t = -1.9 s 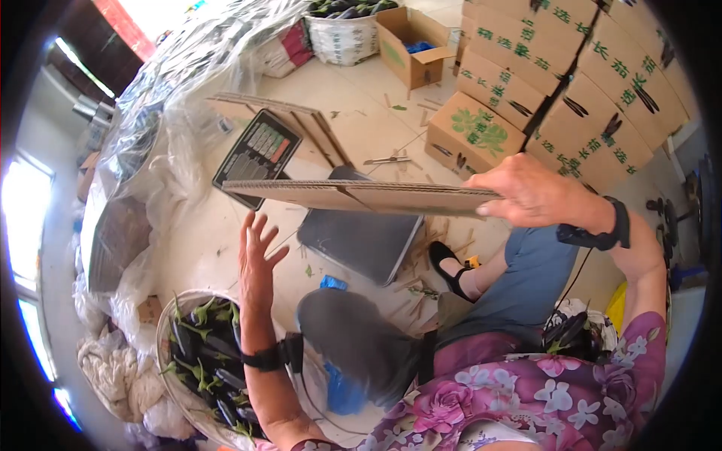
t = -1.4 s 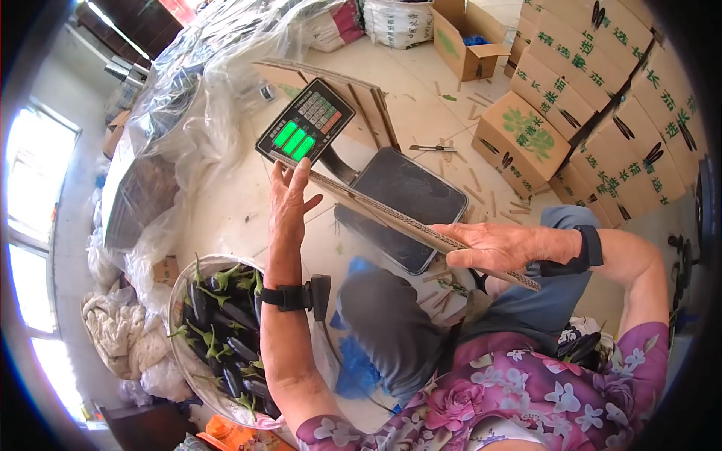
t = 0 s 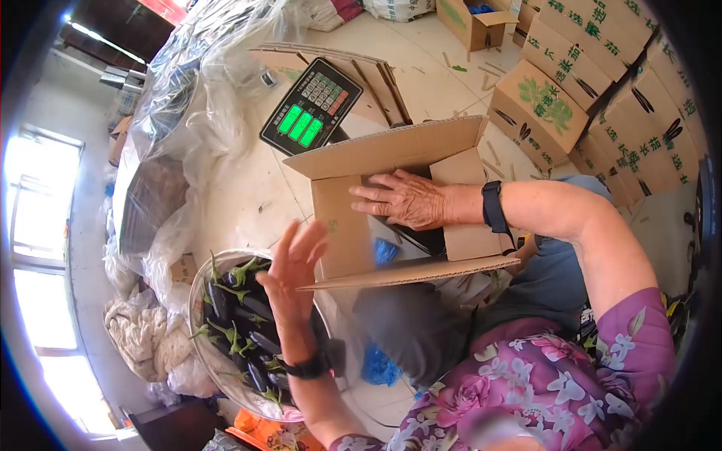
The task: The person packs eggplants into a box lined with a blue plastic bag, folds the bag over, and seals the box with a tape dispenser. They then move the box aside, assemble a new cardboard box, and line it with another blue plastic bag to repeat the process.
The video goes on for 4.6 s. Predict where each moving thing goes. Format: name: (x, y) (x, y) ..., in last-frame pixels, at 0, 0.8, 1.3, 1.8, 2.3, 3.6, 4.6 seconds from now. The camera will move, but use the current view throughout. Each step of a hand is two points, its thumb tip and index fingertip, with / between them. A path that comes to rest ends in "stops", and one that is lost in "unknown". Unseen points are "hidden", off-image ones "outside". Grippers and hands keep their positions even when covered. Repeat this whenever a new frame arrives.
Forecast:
cardboard box with green print: (400, 209) (401, 194) (408, 209) (411, 200) (417, 190) (423, 192) (422, 201)
left hand: (305, 260)/(319, 222) (333, 198)/(313, 182) (317, 205)/(309, 195) (325, 184)/(315, 168) (334, 180)/(321, 170) (356, 167)/(336, 153) (350, 168)/(341, 164)
right hand: (390, 215)/(356, 206) (508, 122)/(497, 115) (453, 174)/(458, 146) (451, 169)/(454, 137) (444, 146)/(446, 105) (462, 173)/(465, 108) (534, 161)/(519, 136)

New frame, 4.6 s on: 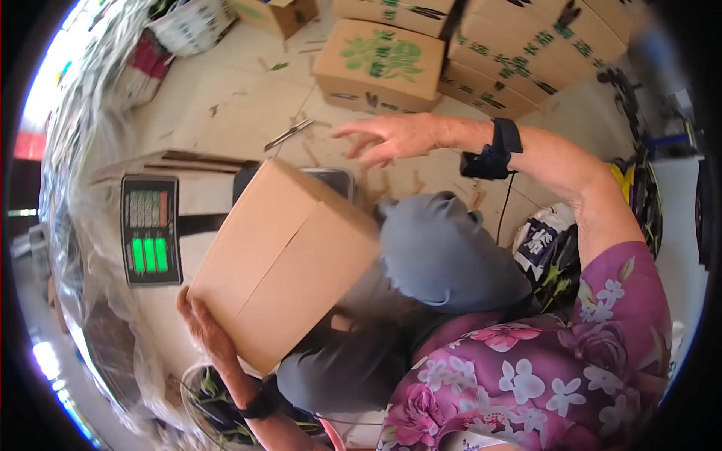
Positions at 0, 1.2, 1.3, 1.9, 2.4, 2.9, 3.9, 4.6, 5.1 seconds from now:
cardboard box with green print: (284, 262) (275, 258) (277, 257) (292, 256) (294, 247) stops
yellow tape dispenser: hidden (445, 90) (417, 61) (228, 249) (238, 257) (225, 272) (226, 244) (247, 270) (243, 281)
left hand: (193, 298)/(189, 287) (190, 298)/(181, 286) (191, 298)/(181, 286) (196, 300)/(181, 289) (171, 346)/(187, 322) (188, 318)/(204, 309) (183, 322)/(189, 311) (193, 372)/(199, 371) (214, 348)/(224, 347)
right hand: (371, 168)/(343, 137) (451, 122)/(443, 98) (435, 96)/(415, 76) (237, 306)/(184, 262) (238, 316)/(187, 282) (230, 327)/(178, 294) (239, 309)/(186, 262) (241, 321)/(189, 296) (236, 327)/(190, 311)

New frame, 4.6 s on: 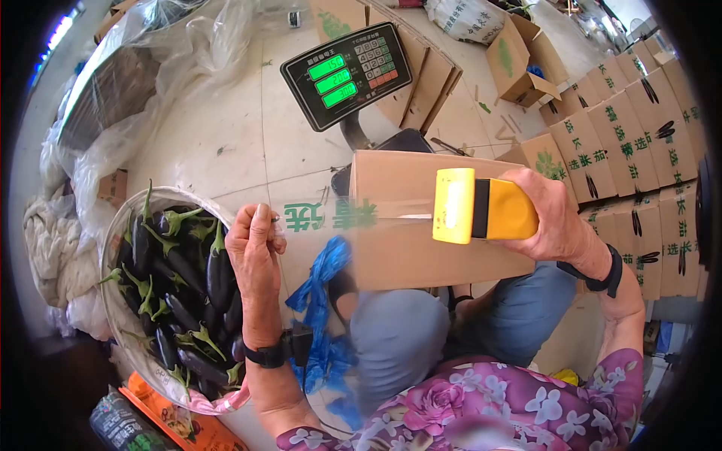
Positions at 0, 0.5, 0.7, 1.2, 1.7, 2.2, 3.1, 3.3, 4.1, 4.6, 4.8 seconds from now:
cardboard box with green print: (438, 220) (438, 220) (438, 220) (432, 218) (432, 220) (437, 220) (471, 214) (472, 217) (479, 219) stops
yellow tape dispenser: (483, 207) (455, 209) (448, 209) (452, 208) (458, 207) (492, 220) (542, 217) (521, 231) (511, 239) (521, 240) (512, 259)
left hand: (263, 206)/(272, 214) (288, 212)/(299, 222) (319, 214)/(325, 224) (347, 219)/(341, 217) (337, 176)/(341, 171) (390, 162)/(353, 135) (390, 159)/(360, 130) (382, 156)/(351, 130) (384, 156)/(357, 134) stops
right hand: (495, 234)/(502, 179) (480, 233)/(481, 183) (479, 232)/(476, 183) (479, 230)/(474, 181) (485, 227)/(480, 180) (517, 231)/(518, 187) (535, 240)/(541, 210) (514, 250)/(520, 220) (512, 248)/(516, 233) (514, 244)/(514, 235) (508, 260)/(509, 256)

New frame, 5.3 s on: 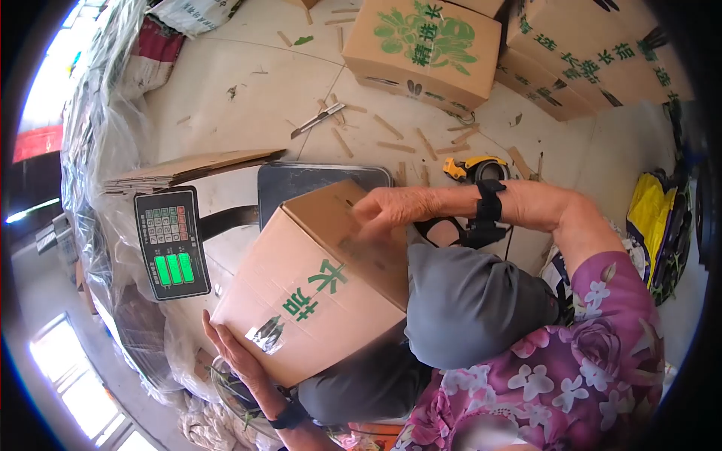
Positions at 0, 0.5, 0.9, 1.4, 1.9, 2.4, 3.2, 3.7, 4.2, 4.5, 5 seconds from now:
cardboard box with green print: (310, 282) (305, 288) (284, 319) (311, 274) (329, 258) (336, 240) (335, 280) (342, 273) stops
blue plastic bag: (331, 312) (331, 312) (331, 312) (331, 312) (331, 312) (331, 312) (331, 312) (331, 312) (339, 318) (320, 310) (295, 393)
left hand: (216, 326)/(205, 312) (214, 343)/(230, 324) (223, 376)/(220, 350) (294, 307)/(276, 290) (291, 321)/(291, 303) (315, 288)/(293, 286) (306, 404)/(300, 395) (367, 347)/(361, 347) (351, 337)/(343, 338) (318, 333)/(322, 330) outside/(270, 446)
right hand: (360, 240)/(379, 238) (363, 222)/(369, 205) (365, 249)/(310, 214) (384, 365)/(367, 345) (354, 214)/(351, 192) (351, 219)/(366, 175) (340, 247)/(358, 218) (343, 304)/(351, 276) (350, 326)/(353, 296) (346, 339)/(348, 310) (279, 426)/(249, 420)

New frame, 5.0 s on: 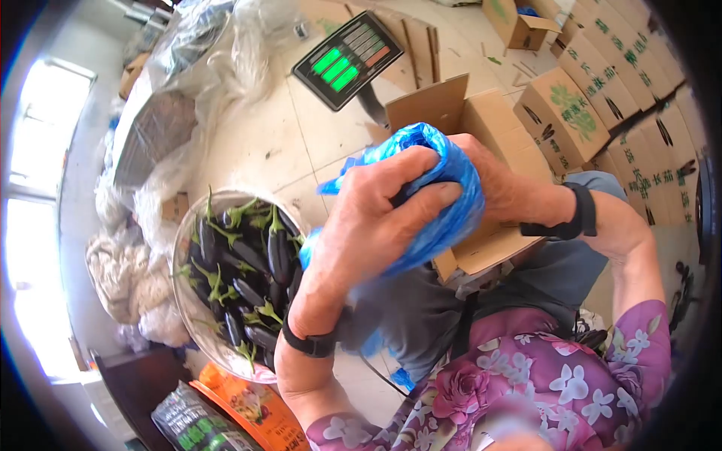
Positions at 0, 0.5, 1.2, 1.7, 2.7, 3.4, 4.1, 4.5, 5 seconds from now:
blue plastic bag: (423, 197) (458, 150) (435, 149) (432, 176) (472, 183) (482, 210) (509, 173) (481, 156) (482, 200)
left hand: (434, 184)/(431, 177) (461, 98)/(463, 95) (271, 131)/(290, 96) (309, 324)/(312, 324) (468, 160)/(472, 171) (496, 143)/(501, 152) (523, 157)/(503, 136) (483, 134)/(489, 124) (505, 187)/(500, 176)
right hand: (423, 188)/(400, 152) (552, 112)/(533, 119) (588, 114)/(582, 119) (596, 94)/(591, 94) (557, 128)/(541, 120) (537, 231)/(522, 225) (570, 130)/(553, 130) (553, 151)/(543, 119) (534, 122)/(491, 154)

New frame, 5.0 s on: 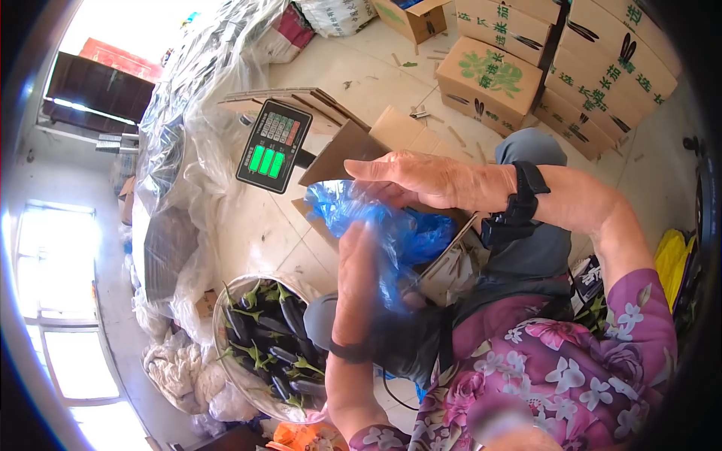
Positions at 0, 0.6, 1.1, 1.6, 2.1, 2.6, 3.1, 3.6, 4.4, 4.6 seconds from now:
cardboard box with green print: (389, 197) (389, 197) (389, 197) (389, 197) (389, 197) (389, 197) (389, 197) (389, 197) (344, 161) (337, 182)
blue plastic bag: (381, 231) (403, 232) (404, 258) (401, 237) (404, 231) (398, 219) (376, 191) (402, 204) (388, 198) (382, 207)
left hand: (370, 223)/(378, 209) (311, 318)/(312, 299) (282, 315)/(282, 313) (288, 263)/(277, 245) (317, 248)/(312, 236) (327, 241)/(307, 204) (249, 212)/(255, 213) (316, 213)/(315, 212) (337, 233)/(338, 230) (321, 233)/(329, 228)
right hand: (352, 167)/(354, 200) (492, 149)/(489, 155) (529, 227)/(521, 214) (524, 185)/(511, 164) (404, 184)/(393, 153) (388, 173)/(382, 176) (390, 81)/(388, 85) (385, 97)/(381, 96) (433, 157)/(438, 146) (456, 161)/(463, 159)

